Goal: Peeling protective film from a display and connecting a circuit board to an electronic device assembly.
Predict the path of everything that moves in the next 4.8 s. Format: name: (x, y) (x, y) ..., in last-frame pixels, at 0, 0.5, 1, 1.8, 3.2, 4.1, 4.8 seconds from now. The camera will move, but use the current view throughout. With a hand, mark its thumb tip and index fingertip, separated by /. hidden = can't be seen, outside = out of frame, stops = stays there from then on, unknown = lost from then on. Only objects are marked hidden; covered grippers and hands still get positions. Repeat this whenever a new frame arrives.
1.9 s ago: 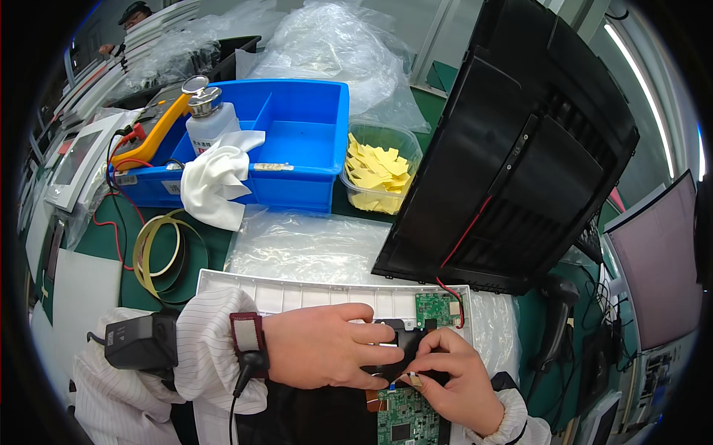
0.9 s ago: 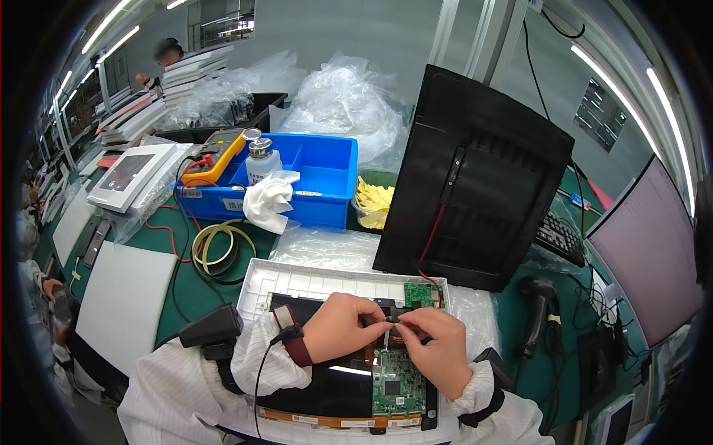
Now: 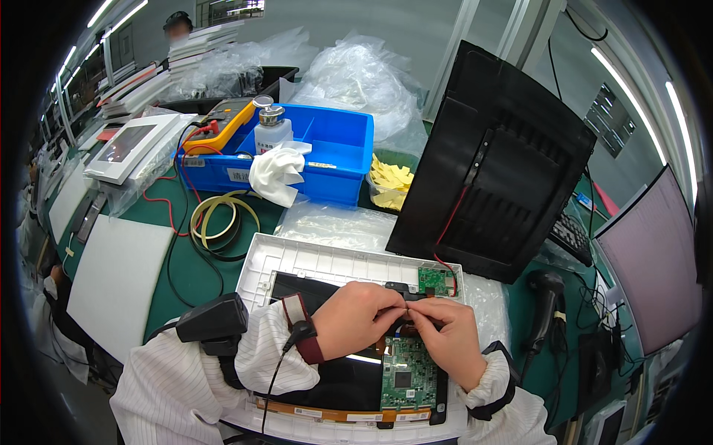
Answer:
left hand: (400, 313)/(400, 309) (400, 313)/(399, 309) (398, 314)/(399, 310) (399, 313)/(401, 308) (383, 293)/(381, 290) (371, 166)/(375, 167) (398, 300)/(387, 298)
right hand: (413, 314)/(409, 304) (413, 314)/(409, 306) (412, 314)/(408, 305) (412, 313)/(408, 304) (408, 309)/(402, 304) (401, 312)/(397, 305) (398, 310)/(396, 303)

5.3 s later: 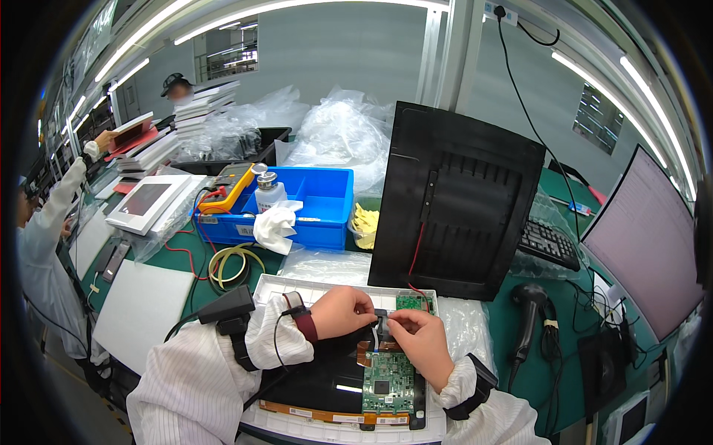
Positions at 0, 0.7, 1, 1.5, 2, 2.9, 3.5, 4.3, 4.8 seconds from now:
roll of black tape with yellow backing: (228, 266) (228, 266) (228, 266) (228, 266) (228, 266) (228, 266) (237, 267) (206, 275) (209, 276)
left hand: (373, 319)/(368, 316) (371, 322)/(371, 316) (361, 324)/(373, 320) (351, 326)/(375, 322) (353, 329)/(375, 322) (318, 303)/(344, 293) (232, 262)/(221, 258) (330, 344)/(341, 326) (370, 370)/(365, 349)
right hand: (390, 324)/(389, 318) (389, 326)/(388, 320) (390, 325)/(389, 320) (395, 321)/(393, 317) (396, 318)/(394, 316) (396, 316)/(394, 314) (401, 316)/(399, 313) (380, 360)/(369, 355) (390, 350)/(389, 347)

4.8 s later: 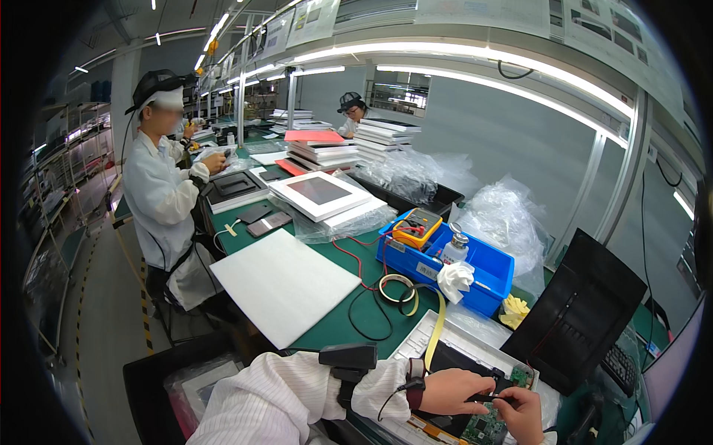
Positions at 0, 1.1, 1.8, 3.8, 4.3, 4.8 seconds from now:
roll of black tape with yellow backing: (396, 290) (410, 291) stops
small piece of black tape: hidden hidden (493, 400) (492, 396) (514, 383) (520, 377)
yellow tape backing scrap: hidden hidden hidden (490, 396) (494, 374) hidden
left hand: (482, 406)/(485, 391) (484, 409)/(481, 408) (486, 401)/(478, 408) (484, 401)/(484, 398) (491, 373)/(488, 373) (503, 290)/(505, 291)
right hand: (497, 399)/(496, 397) (486, 412)/(489, 407) (491, 410)/(491, 406) (491, 403)/(492, 398) (516, 386)/(511, 386) (524, 379)/(519, 378)

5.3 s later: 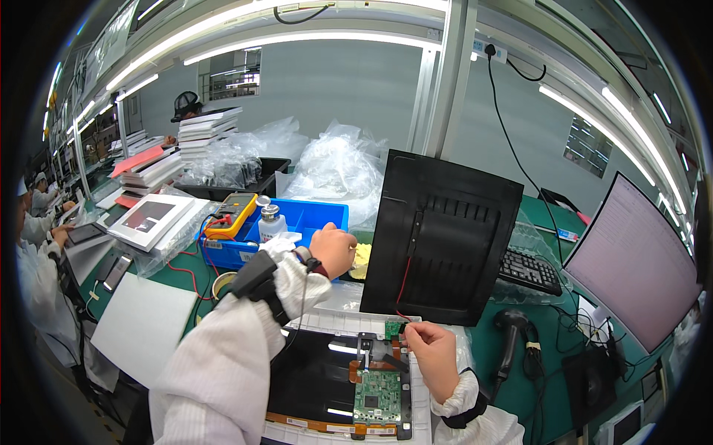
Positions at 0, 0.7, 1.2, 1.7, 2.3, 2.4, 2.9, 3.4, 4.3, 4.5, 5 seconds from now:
small piece of black tape: (402, 328) (378, 354) (368, 359) (372, 375) (366, 365) (364, 368) (366, 369) stops
left hand: (353, 252)/(352, 252) (352, 363)/(368, 359) (351, 369)/(362, 363) (349, 383)/(365, 376) (344, 382)/(358, 373) (343, 384)/(356, 374) (346, 384)/(359, 375) (349, 387)/(363, 373) (336, 376)/(343, 368) (271, 302)/(272, 300) (251, 310)/(236, 316)
right hand: (405, 330)/(401, 330) (390, 362)/(390, 354) (381, 377)/(376, 367) (381, 382)/(383, 376) (374, 367)/(380, 366) (371, 370)/(376, 369) (372, 371)/(378, 369) (375, 368)/(381, 367) (386, 371)/(377, 365) (387, 380)/(376, 375) (385, 376)/(379, 374)

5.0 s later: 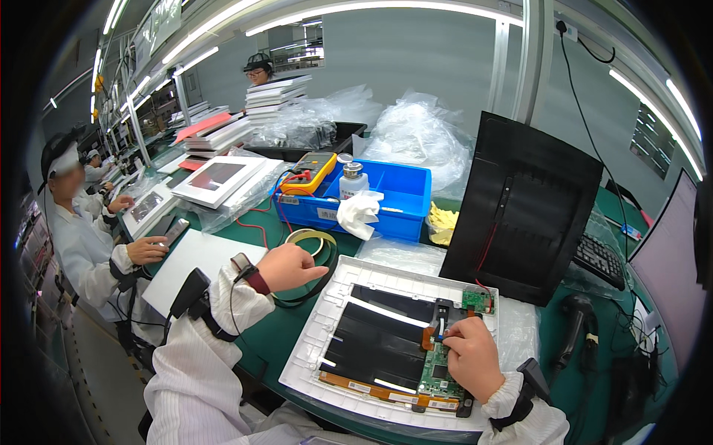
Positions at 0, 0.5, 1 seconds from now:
roll of black tape with yellow backing: (306, 244) (300, 250) (292, 251)
left hand: (321, 270)/(304, 275) (276, 284)/(268, 287) (317, 177)/(309, 176)

